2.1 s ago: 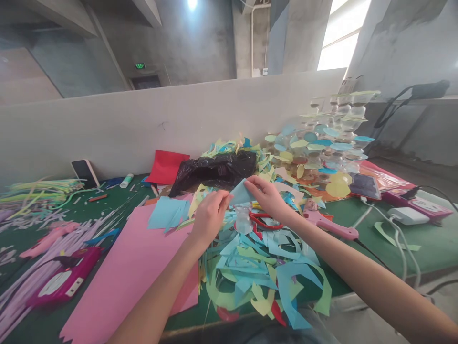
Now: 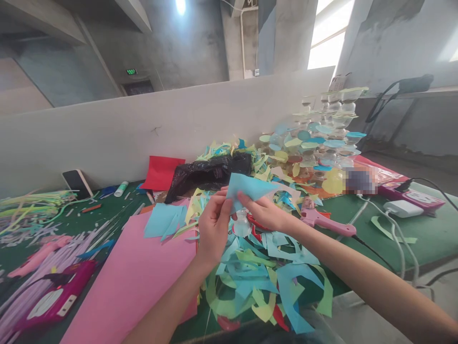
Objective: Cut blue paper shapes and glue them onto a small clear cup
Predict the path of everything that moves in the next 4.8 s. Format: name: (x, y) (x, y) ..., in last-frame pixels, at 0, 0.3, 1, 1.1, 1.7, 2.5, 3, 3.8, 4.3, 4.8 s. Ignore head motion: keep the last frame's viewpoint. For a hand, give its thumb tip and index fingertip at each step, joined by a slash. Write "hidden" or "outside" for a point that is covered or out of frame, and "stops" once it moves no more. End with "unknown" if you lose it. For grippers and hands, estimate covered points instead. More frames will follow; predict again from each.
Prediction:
light blue paper sheet: (247, 188) (239, 187) (238, 187) (239, 187) (237, 189) (241, 184) (239, 188) (225, 195) (230, 183) (232, 187)
left hand: (228, 199)/(230, 207) (222, 195)/(224, 204) (225, 197)/(225, 203) (230, 200)/(229, 204) (239, 205)/(236, 205) (236, 202)/(233, 210) (229, 199)/(226, 209) (216, 192)/(218, 196) (222, 194)/(225, 193) (227, 200)/(229, 203)
right hand: (239, 191)/(233, 211) (248, 176)/(246, 197) (239, 187)/(257, 203) (241, 183)/(261, 198) (242, 183)/(262, 198) (245, 177)/(264, 191) (244, 179)/(267, 190) (238, 204)/(229, 194) (241, 192)/(237, 195) (239, 189)/(238, 195)

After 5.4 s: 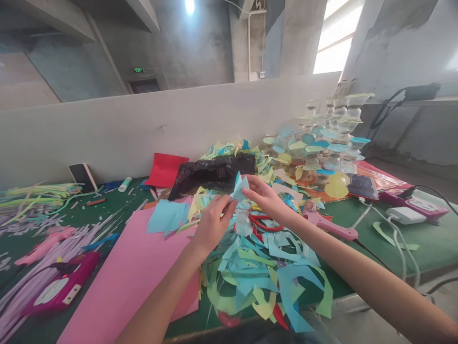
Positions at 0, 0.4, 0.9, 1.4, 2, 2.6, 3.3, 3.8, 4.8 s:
light blue paper sheet: (240, 187) (242, 192) (242, 192) (242, 191) (242, 193) (244, 194) (245, 196) (240, 187) (237, 187)
right hand: (243, 190)/(238, 183) (247, 184)/(246, 193) (246, 185)/(249, 194) (245, 184)/(247, 194) (246, 183)/(249, 194) (249, 180)/(251, 191) (249, 179)/(249, 185) (238, 200)/(236, 202) (245, 188)/(248, 207)

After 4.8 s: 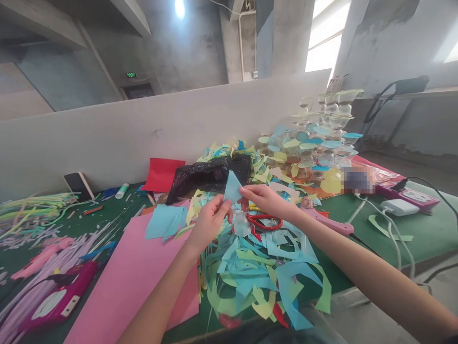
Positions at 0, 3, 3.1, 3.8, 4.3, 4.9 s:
light blue paper sheet: (233, 188) (213, 186) (216, 187) (218, 189) (200, 180) (197, 182)
red and yellow handled scissors: (260, 221) (253, 191) (251, 188) (246, 188) (246, 189) (249, 182)
left hand: (231, 201)/(229, 211) (217, 196)/(216, 194) (219, 197)/(216, 200) (221, 198)/(222, 198) (205, 191)/(204, 193) (198, 192)/(198, 194)
right hand: (240, 189)/(244, 208) (249, 199)/(257, 185) (249, 198)/(254, 182) (248, 197)/(247, 181) (248, 197)/(247, 181) (252, 189)/(255, 176)

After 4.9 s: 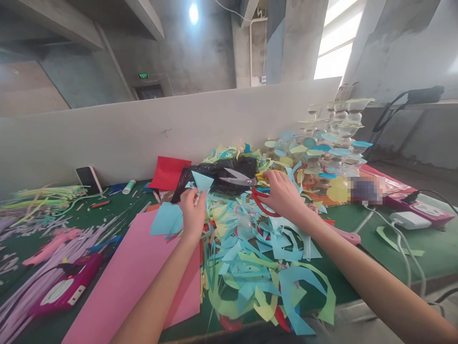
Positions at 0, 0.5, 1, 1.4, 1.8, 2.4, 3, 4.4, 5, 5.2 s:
light blue paper sheet: (203, 182) (212, 184) (222, 187) (227, 191) (229, 193) (229, 193) (228, 191) (210, 181) stops
red and yellow handled scissors: (255, 184) (255, 184) (256, 182) (257, 181) (257, 182) (256, 182) (257, 183) (249, 201) stops
right hand: (257, 192)/(261, 179) (252, 194)/(261, 183) (253, 191)/(262, 182) (252, 190)/(262, 181) (253, 191)/(261, 181) (251, 191)/(261, 182) (252, 191)/(261, 182) (245, 213)/(251, 203) stops

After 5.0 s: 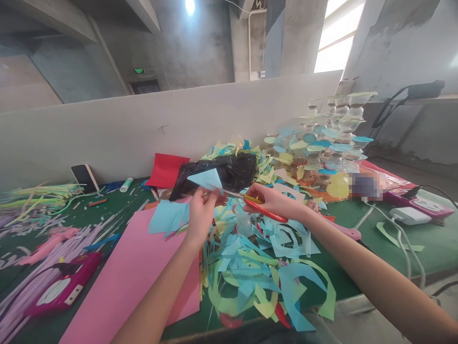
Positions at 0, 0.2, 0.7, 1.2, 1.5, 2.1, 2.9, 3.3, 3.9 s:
light blue paper sheet: (208, 180) (209, 180) (208, 181) (212, 183) (212, 183) (214, 183) (216, 186) (220, 188) (221, 187)
left hand: (220, 189)/(218, 189) (221, 189)/(219, 190) (222, 190)/(219, 192) (225, 192)/(223, 197) (225, 192)/(222, 198) (225, 192)/(225, 199) (228, 194)/(227, 204) stops

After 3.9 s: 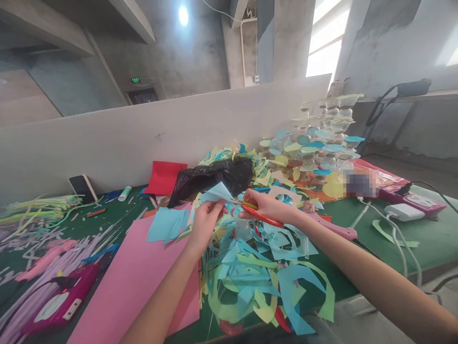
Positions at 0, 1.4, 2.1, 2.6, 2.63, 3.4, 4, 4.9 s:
light blue paper sheet: (218, 193) (221, 195) (224, 197) (225, 197) (225, 197) (227, 198) (226, 198) (220, 203)

